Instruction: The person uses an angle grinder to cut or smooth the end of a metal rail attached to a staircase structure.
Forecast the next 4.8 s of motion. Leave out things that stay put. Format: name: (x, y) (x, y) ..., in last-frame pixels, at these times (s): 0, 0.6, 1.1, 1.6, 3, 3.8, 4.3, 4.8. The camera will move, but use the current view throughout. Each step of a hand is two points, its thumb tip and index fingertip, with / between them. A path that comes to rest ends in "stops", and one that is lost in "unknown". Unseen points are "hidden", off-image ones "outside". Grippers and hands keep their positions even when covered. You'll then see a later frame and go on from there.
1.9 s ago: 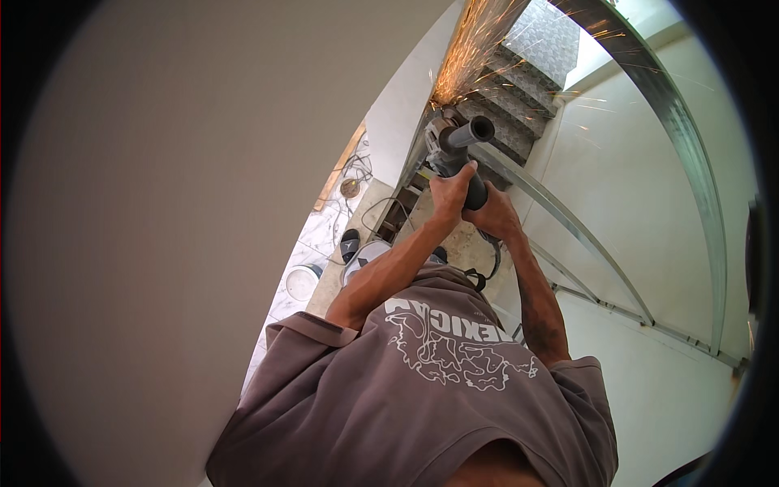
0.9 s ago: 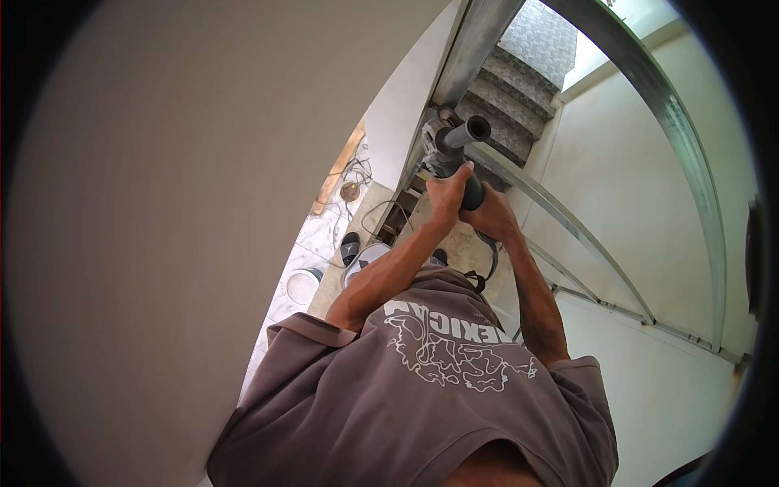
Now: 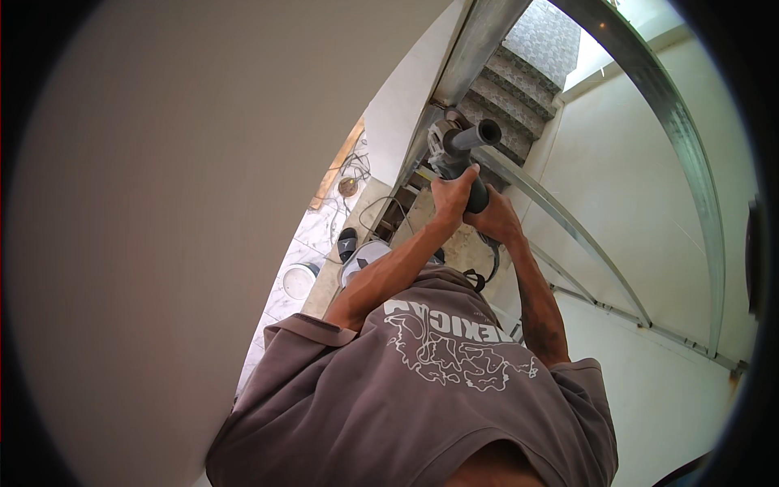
right hand: (465, 212)/(477, 191) (473, 211)/(483, 190) (475, 205)/(485, 181) (476, 207)/(484, 184) (470, 207)/(479, 186) (467, 206)/(475, 184) (464, 202)/(472, 181) (460, 199)/(469, 176)

